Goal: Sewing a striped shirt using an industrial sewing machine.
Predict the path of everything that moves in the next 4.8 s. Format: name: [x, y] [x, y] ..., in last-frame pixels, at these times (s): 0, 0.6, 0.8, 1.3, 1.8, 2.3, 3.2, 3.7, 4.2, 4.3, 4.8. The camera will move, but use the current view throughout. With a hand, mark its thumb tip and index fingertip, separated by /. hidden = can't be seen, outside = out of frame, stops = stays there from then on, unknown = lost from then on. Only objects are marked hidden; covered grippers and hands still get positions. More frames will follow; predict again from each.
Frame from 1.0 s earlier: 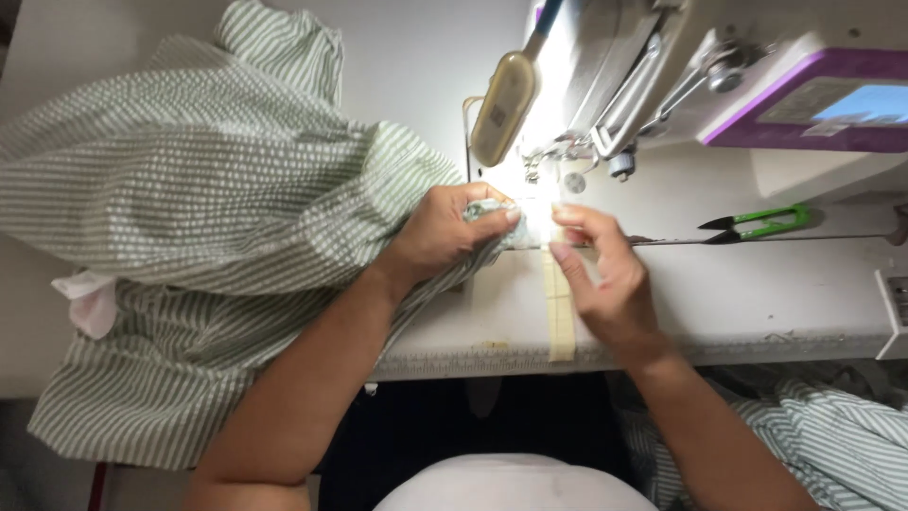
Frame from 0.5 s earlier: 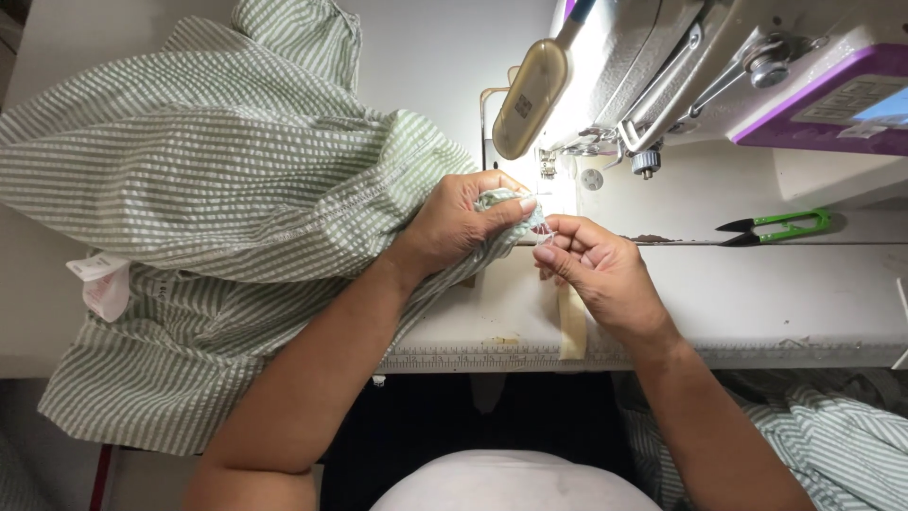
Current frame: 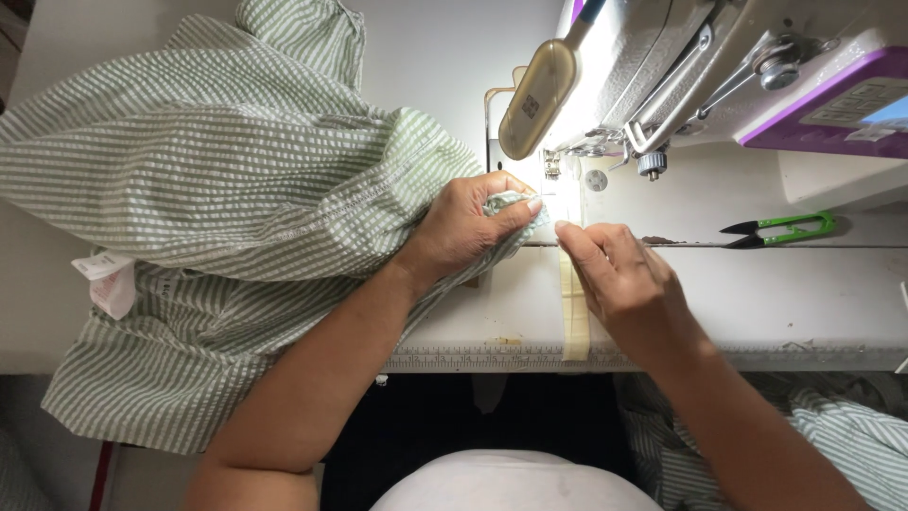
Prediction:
green and white striped shirt: [265, 213] [262, 213] [260, 211] [253, 212] [250, 188] [248, 203] [245, 205] [242, 206] [248, 200] [253, 191] [262, 175]
left hand: [539, 207]/[541, 200] [540, 221]/[549, 212] [537, 223]/[548, 219] [539, 243]/[540, 230] [526, 244]/[531, 237] [522, 250]/[542, 238] [518, 248]/[542, 240] [518, 249]/[536, 240] [525, 236]/[541, 224] [525, 225]/[545, 212] [522, 206]/[548, 190]
right hand: [576, 243]/[561, 229] [546, 210]/[541, 205] [545, 214]/[541, 210] [555, 218]/[554, 223] [543, 215]/[555, 212] [558, 203]/[571, 196] [546, 218]/[547, 216] [538, 218]/[547, 213] [560, 234]/[558, 214] [564, 229]/[562, 205] [568, 216]/[561, 193]

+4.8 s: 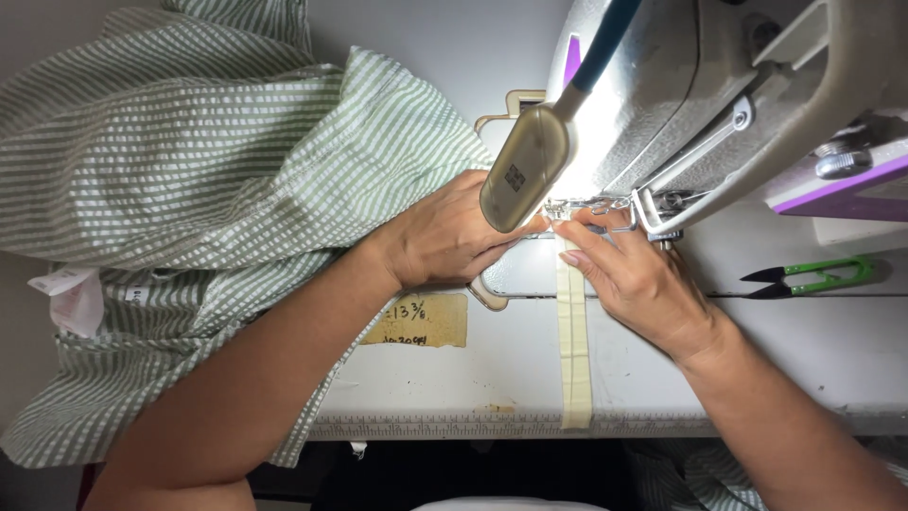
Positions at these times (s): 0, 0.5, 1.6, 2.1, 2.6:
left hand: [517, 238]/[546, 221] [518, 238]/[543, 223] [519, 237]/[532, 224] [516, 233]/[531, 220] [519, 234]/[510, 226]

